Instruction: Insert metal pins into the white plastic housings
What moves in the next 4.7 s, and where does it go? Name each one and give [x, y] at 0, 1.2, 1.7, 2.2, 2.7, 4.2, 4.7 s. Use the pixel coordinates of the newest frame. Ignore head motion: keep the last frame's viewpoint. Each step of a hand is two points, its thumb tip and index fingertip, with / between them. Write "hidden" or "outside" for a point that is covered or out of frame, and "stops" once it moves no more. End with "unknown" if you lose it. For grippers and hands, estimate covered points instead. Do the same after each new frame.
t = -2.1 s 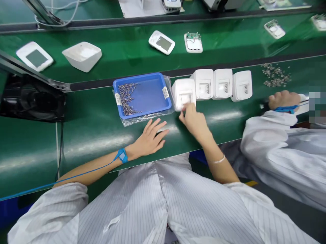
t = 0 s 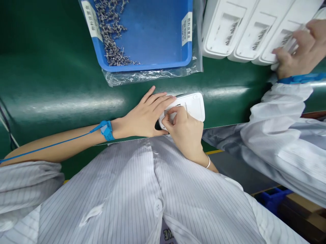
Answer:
white plastic housing: [183, 110] [184, 110] [183, 110] [182, 110] [178, 112] [180, 117] hidden
left hand: [169, 133]/[179, 99] [169, 133]/[180, 99] [169, 133]/[179, 98] [171, 130]/[180, 99] [172, 111]/[176, 93] [186, 137]/[206, 110] unknown

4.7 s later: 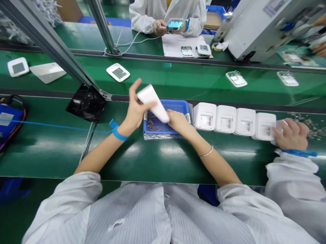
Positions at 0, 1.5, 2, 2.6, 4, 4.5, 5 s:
white plastic housing: [153, 103] [139, 83] stops
white plastic housing: [205, 116] [205, 116] [199, 124] [188, 161] [179, 165] [184, 164] [185, 165]
left hand: [158, 101]/[139, 78] [163, 115]/[168, 112] [171, 130]/[175, 114] [177, 181]/[187, 150] [185, 162]/[185, 154] [179, 164]/[188, 153] [195, 181]/[201, 156]
right hand: [163, 118]/[161, 116] [186, 123]/[186, 122] [200, 138]/[200, 137] [179, 165]/[180, 168] [185, 141]/[176, 141] unknown

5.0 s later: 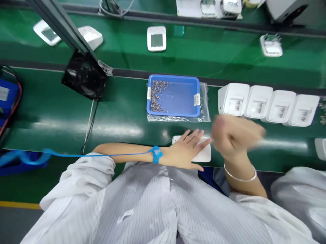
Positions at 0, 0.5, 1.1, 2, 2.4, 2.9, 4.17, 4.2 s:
white plastic housing: [194, 148] [163, 44] [172, 34] [94, 29] stops
white plastic housing: [234, 100] [234, 100] [234, 100] [234, 100] [208, 127] [193, 143] [190, 146] [190, 146]
left hand: [200, 164]/[210, 140] [167, 50]/[144, 20] [177, 61]/[173, 37] [184, 132]/[183, 127] [185, 156]/[196, 135] [186, 151]/[196, 131] [186, 145]/[197, 133] [186, 145]/[197, 132]
right hand: [194, 122]/[196, 132] [173, 98]/[175, 100] [183, 103]/[181, 100] [194, 125]/[189, 124] [198, 136]/[198, 135] [186, 143]/[185, 144] [239, 121]/[205, 133] [239, 121]/[205, 133]

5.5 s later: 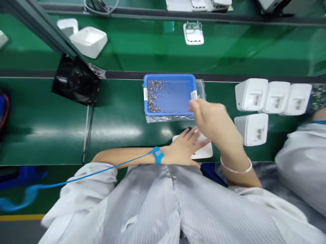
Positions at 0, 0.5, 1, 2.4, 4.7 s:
white plastic housing: [196, 146] [133, 40] [71, 31] stops
white plastic housing: [253, 129] [253, 129] [253, 129] [202, 144] [208, 151]
left hand: [199, 164]/[209, 139] [142, 51]/[111, 32] [194, 122]/[202, 100] [190, 160]/[201, 134] [209, 165]/[214, 137]
right hand: [193, 108]/[190, 116] [169, 93]/[170, 93] unknown

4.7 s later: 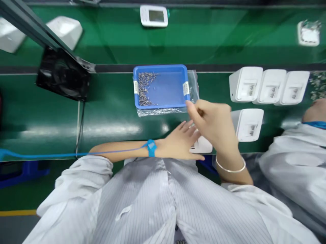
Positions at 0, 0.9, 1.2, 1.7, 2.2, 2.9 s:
white plastic housing: [200, 141] [138, 59] [115, 28] stops
white plastic housing: [248, 125] [248, 125] [248, 125] [196, 133] [188, 132] [189, 133]
right hand: [189, 105]/[192, 119] [160, 89]/[161, 92] [197, 102]/[197, 103] [195, 140]/[193, 137] [180, 135]/[180, 136] [177, 134]/[179, 136]

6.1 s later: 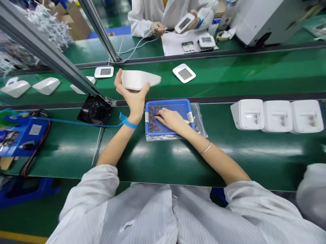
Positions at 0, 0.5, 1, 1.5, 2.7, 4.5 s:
white plastic housing: [139, 80] [131, 84] [131, 84] [131, 84] hidden hidden
white plastic housing: [248, 115] [248, 115] [248, 115] [248, 110] [198, 160] [192, 164]
yellow pointed hand tool: [187, 122] hidden hidden hidden hidden [190, 154]
left hand: [144, 78]/[119, 72] [160, 97]/[148, 89] [181, 135]/[177, 133] [187, 158]/[191, 150] [191, 175]/[195, 152] [189, 160]/[196, 148]
right hand: [157, 117]/[158, 116] [164, 113]/[163, 113] [181, 137]/[181, 136] [234, 121]/[236, 122] [187, 160]/[188, 161] [180, 149]/[176, 150]

